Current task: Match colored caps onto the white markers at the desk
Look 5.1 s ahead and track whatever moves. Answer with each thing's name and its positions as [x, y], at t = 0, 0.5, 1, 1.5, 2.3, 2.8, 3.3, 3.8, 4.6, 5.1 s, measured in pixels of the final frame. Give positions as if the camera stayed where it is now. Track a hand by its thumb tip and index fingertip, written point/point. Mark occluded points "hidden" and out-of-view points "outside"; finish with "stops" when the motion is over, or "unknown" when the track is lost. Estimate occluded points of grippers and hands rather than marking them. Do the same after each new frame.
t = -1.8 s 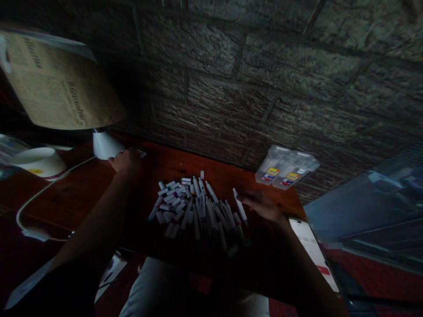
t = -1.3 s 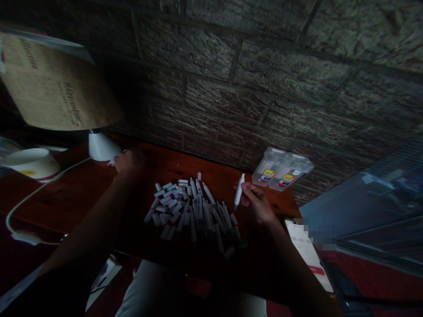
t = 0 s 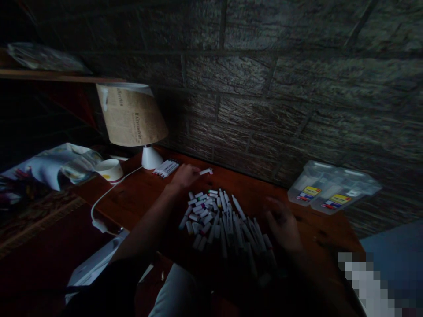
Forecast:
white marker: [204, 173] [186, 171] [179, 169] [177, 167] [174, 171] stops
white marker: [239, 207] [239, 207] [239, 207] [239, 207] [239, 207] [239, 207] [239, 207] [247, 195] [233, 207] [201, 171]
white cap with pink end: [211, 171] [200, 170] [200, 170] [200, 170] [201, 168] hidden hidden hidden hidden hidden
left hand: [200, 175]/[203, 176] [188, 174]/[182, 173] [177, 168]/[173, 169] [176, 169]/[173, 168] [201, 171]/[203, 167] [213, 189]/[215, 183] [215, 182]/[215, 180] [220, 176]/[219, 175] [233, 194]/[241, 211] [203, 177]/[203, 174]
right hand: [266, 206]/[265, 198] [264, 207]/[263, 202] [265, 207]/[263, 203] [265, 207]/[263, 203] [264, 207]/[262, 203] [254, 209]/[251, 209] [243, 210]/[242, 212] [252, 202]/[250, 202] [243, 214]/[240, 210] [272, 199]/[275, 196]

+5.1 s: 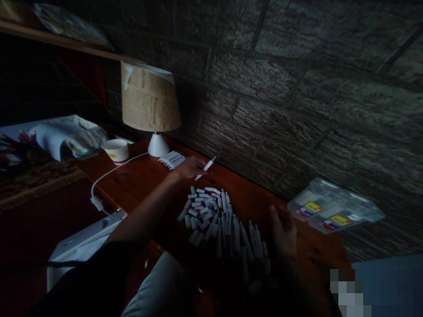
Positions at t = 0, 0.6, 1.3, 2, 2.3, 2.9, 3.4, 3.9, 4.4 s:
white marker: [207, 167] [186, 164] [185, 161] [186, 161] [187, 160] [184, 163] stops
white marker: hidden hidden hidden hidden hidden hidden [220, 238] [224, 225] [234, 206]
left hand: [208, 174]/[207, 170] [188, 165]/[184, 163] [184, 163]/[182, 160] [185, 163]/[182, 160] [185, 162]/[182, 160] [215, 178]/[214, 178] [214, 174]/[214, 175] [219, 177]/[219, 178] [236, 200]/[243, 197]
right hand: [273, 207]/[276, 206] [270, 209]/[272, 208] [270, 210]/[272, 208] [270, 210]/[271, 208] [269, 210]/[271, 208] [260, 214]/[256, 212] [227, 232]/[223, 227] [229, 232]/[222, 231] [243, 216]/[237, 215]

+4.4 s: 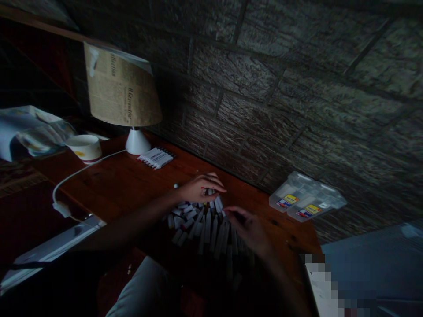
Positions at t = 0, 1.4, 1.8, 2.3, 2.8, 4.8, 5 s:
white marker: [217, 203] hidden [172, 160] [173, 160] [172, 159] hidden [168, 163]
white marker: hidden [243, 237] [243, 237] [243, 237] [243, 238] [257, 216] [255, 210]
right hand: [227, 212]/[221, 212] [255, 205]/[251, 207] [254, 205]/[250, 207] [252, 205]/[248, 208] [243, 224]/[241, 224] [261, 205]/[257, 208] [265, 202]/[260, 202]

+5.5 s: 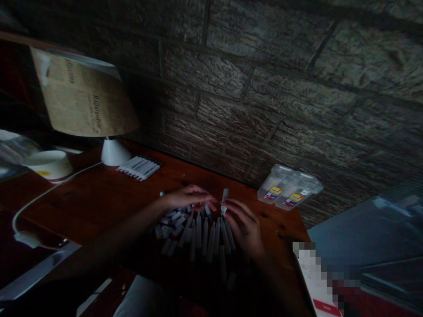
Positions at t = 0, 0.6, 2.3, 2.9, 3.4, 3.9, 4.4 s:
white marker: [224, 201] [196, 172] [159, 170] hidden hidden [151, 175] [151, 175]
white marker: [229, 233] [229, 233] [229, 233] [229, 233] [228, 226] [230, 214] [203, 209]
left hand: [211, 198]/[216, 204] [195, 178]/[195, 178] [158, 169]/[151, 170] [172, 166]/[168, 167] [178, 168]/[175, 171] [199, 184]/[203, 192] [204, 209]/[208, 207]
right hand: [227, 215]/[222, 206] [234, 208]/[230, 203] [247, 243]/[243, 235] [238, 247]/[238, 245] [230, 228]/[229, 230] [228, 219]/[228, 214] [212, 219]/[202, 205]

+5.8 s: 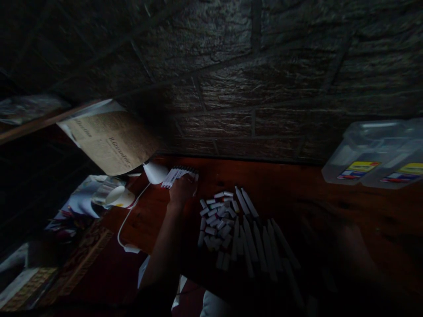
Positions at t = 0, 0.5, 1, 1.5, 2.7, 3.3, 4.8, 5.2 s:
right hand: [304, 214]/[294, 205] [305, 214]/[295, 205] [301, 213]/[292, 211] [300, 215]/[290, 211] [299, 216]/[289, 212] [299, 216]/[289, 211] [257, 205]/[255, 204] [252, 202]/[253, 202]

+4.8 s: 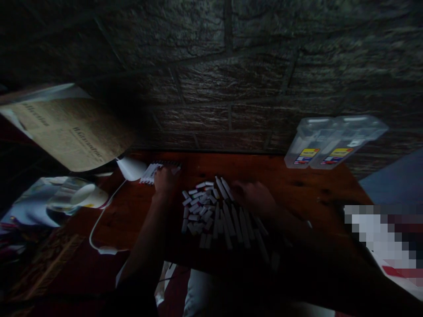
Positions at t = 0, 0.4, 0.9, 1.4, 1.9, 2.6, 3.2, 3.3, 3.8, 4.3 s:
white marker: [227, 188] [227, 183] [229, 170] [214, 183] [200, 169] [188, 170] [179, 171] stops
left hand: [179, 171]/[176, 169] [176, 172]/[175, 170] [176, 172]/[175, 169] [211, 176]/[214, 180] [200, 173]/[201, 167] unknown
right hand: [234, 191]/[233, 191] [230, 189]/[232, 190] [235, 178]/[231, 179] [225, 180]/[217, 180] [229, 178]/[220, 168] [285, 185]/[284, 188] [280, 188]/[279, 192] stops

